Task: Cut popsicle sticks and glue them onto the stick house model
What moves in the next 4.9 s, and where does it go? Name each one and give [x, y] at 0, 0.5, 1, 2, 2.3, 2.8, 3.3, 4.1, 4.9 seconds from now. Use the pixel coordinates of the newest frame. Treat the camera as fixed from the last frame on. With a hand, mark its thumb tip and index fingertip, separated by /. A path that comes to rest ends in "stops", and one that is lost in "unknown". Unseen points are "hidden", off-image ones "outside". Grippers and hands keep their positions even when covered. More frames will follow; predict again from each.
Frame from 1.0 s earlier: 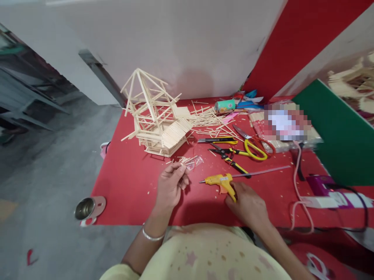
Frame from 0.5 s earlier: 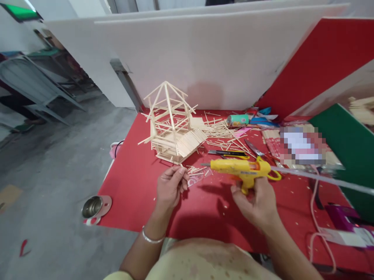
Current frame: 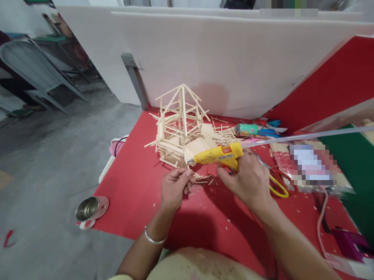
right hand: [221, 163]/[232, 153] [222, 163]/[231, 151] [226, 165]/[234, 156] [229, 167]/[237, 159] [227, 165]/[236, 156] [223, 163]/[230, 154] [222, 163]/[231, 158] [225, 166]/[233, 160] [226, 166]/[233, 160]

